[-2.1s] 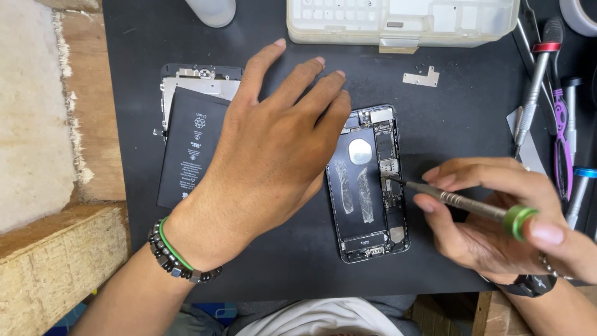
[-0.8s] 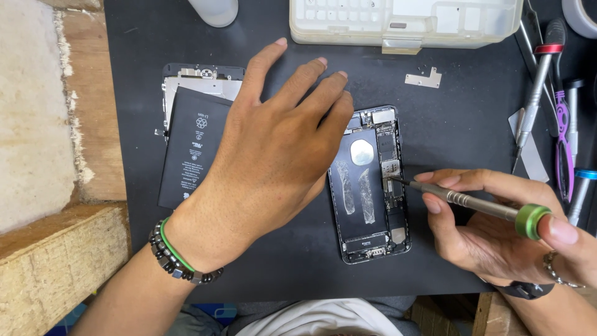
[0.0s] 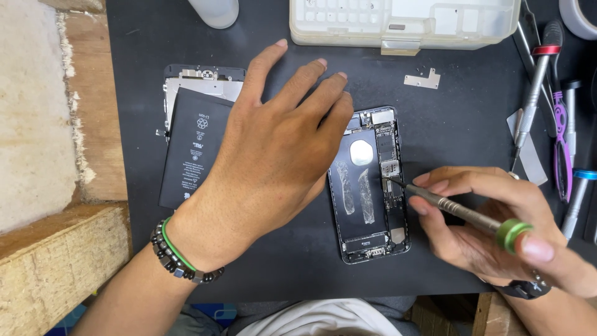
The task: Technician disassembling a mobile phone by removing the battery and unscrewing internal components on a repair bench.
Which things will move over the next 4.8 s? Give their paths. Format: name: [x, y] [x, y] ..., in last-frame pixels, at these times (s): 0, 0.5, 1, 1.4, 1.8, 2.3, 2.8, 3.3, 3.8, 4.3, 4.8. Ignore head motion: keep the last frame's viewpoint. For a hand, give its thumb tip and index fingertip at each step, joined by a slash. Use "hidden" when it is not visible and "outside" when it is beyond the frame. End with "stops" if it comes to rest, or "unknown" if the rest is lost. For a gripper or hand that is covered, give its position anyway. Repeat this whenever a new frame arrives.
green-capped precision screwdriver: [461, 212] [475, 197] [473, 199] [473, 200] [475, 202] [476, 202] [474, 200] [475, 198] [473, 199] [476, 200] [511, 178]
right hand: [416, 211]/[453, 200] [531, 204]/[432, 183] [535, 205]/[436, 183] [535, 208]/[437, 183] [532, 209]/[436, 184] [535, 208]/[440, 184] [532, 209]/[435, 183] [532, 206]/[436, 184] [526, 207]/[431, 183] [532, 207]/[433, 182] [458, 167]/outside

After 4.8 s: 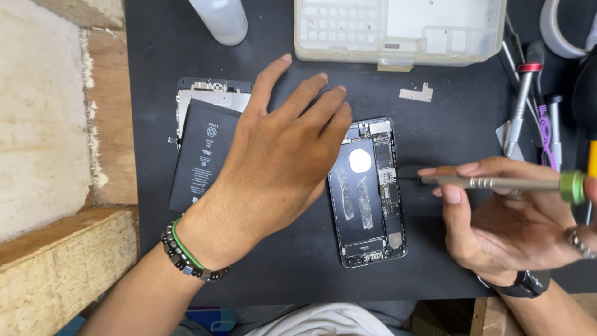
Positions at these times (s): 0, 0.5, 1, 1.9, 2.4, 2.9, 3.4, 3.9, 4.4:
green-capped precision screwdriver: [496, 183] [536, 97] [458, 40] [444, 46] [482, 35] [532, 139] [505, 157] [505, 151] [519, 179]
left hand: [317, 155]/[339, 113] [318, 158]/[344, 110] [319, 146]/[351, 86] [341, 145]/[355, 89] [343, 133]/[351, 86] [337, 122]/[329, 126] [342, 120]/[321, 145] [338, 118]/[322, 140] [332, 118]/[321, 141]
right hand: [450, 174]/[596, 197] [495, 105]/outside [432, 52]/outside [411, 59]/[526, 0] [438, 48]/outside [496, 131]/outside [468, 151]/[577, 156] [468, 146]/[583, 152] [457, 172]/[544, 172]

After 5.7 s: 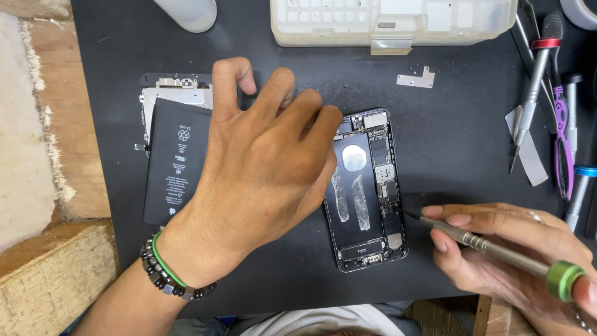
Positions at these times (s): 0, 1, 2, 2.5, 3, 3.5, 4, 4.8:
green-capped precision screwdriver: [491, 248] [484, 245] [468, 251] [466, 254] [449, 272] [454, 270] stops
right hand: [435, 242]/[445, 217] [438, 248]/[445, 212] [437, 263]/[433, 216] [428, 261]/[426, 221] [451, 291]/[430, 247] [410, 269]/[440, 239] [411, 259]/[439, 239] [411, 253]/[448, 239]

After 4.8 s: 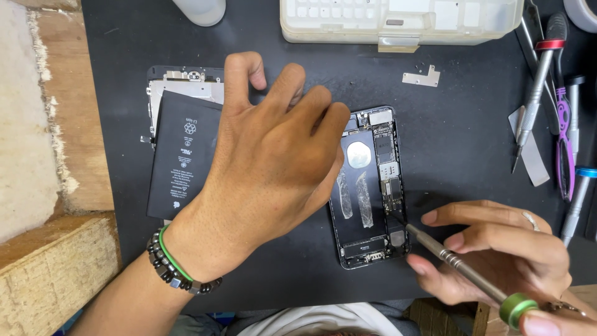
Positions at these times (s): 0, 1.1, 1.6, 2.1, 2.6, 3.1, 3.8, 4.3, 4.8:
green-capped precision screwdriver: [461, 267] [481, 238] [516, 200] [550, 62] [483, 0] [470, 10] [472, 8] [499, 1] [498, 1]
left hand: [317, 122]/[309, 149] [316, 120]/[309, 152] [319, 121]/[307, 152] [322, 128]/[310, 155] [331, 129]/[342, 73] [363, 144]/[355, 69] [362, 147]/[357, 72] [361, 141]/[357, 71] [360, 137]/[357, 68]
right hand: [413, 251]/[451, 237] [437, 228]/[432, 222] [467, 204]/[508, 182] [497, 74]/outside [438, 19]/outside [424, 27]/outside [419, 29]/outside [437, 19]/outside [440, 15]/outside

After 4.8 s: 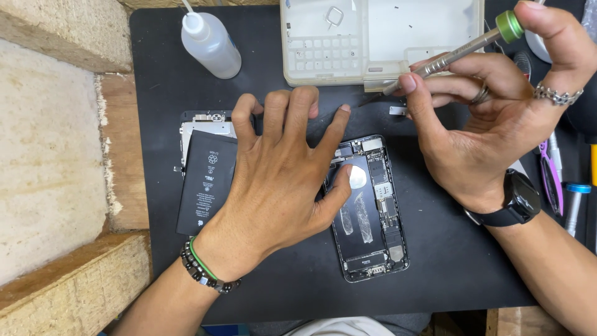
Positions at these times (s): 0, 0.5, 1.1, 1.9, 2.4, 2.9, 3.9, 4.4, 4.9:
green-capped precision screwdriver: [448, 58] [490, 50] [526, 152] [503, 178] [492, 219] [505, 173] [519, 106] stops
left hand: [349, 165]/[343, 111] [340, 163]/[333, 128] [358, 209]/[373, 195] [363, 190]/[371, 190] [331, 144]/[314, 171] [347, 158]/[320, 156] [344, 155]/[320, 159] [338, 156]/[315, 167] [334, 156]/[311, 168]
right hand: [409, 66]/[518, 20] [436, 58]/[505, 51] [486, 147]/[506, 162] [461, 162]/[470, 180] [446, 216]/[448, 210] [470, 174]/[486, 172] [533, 161]/[525, 119] outside/[498, 277] [346, 22]/outside

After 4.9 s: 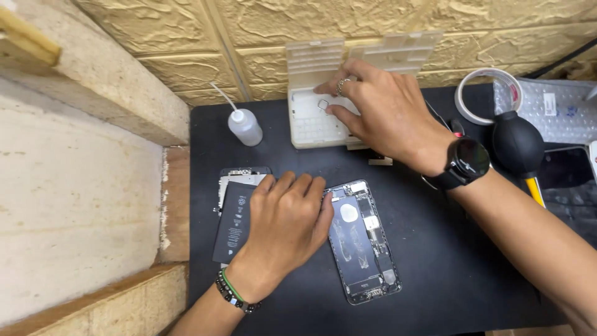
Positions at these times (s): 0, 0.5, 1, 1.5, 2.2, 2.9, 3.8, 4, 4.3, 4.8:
opened phone chassis: [361, 242] [361, 242] [360, 241] [359, 242] [373, 240] [383, 222] [382, 237] stops
metal SIM ejector pin: [323, 105] [325, 105] [386, 154] [400, 231] [411, 180] [440, 176] [393, 212] [392, 216] [391, 219] hidden
left hand: [328, 193]/[313, 202] [328, 192]/[313, 202] [357, 246]/[324, 193] [359, 257]/[326, 192] [373, 237]/[364, 206] [375, 227]/[352, 206] [392, 239]/[392, 226] stops
right hand: [329, 109]/[324, 91] [328, 106]/[335, 99] [393, 155]/[402, 152] [409, 234]/[412, 235] [418, 186]/[416, 179] [451, 175]/[445, 171] [398, 216]/[406, 202] [396, 217]/[403, 208] [396, 218]/[402, 211] [396, 221]/[392, 210]

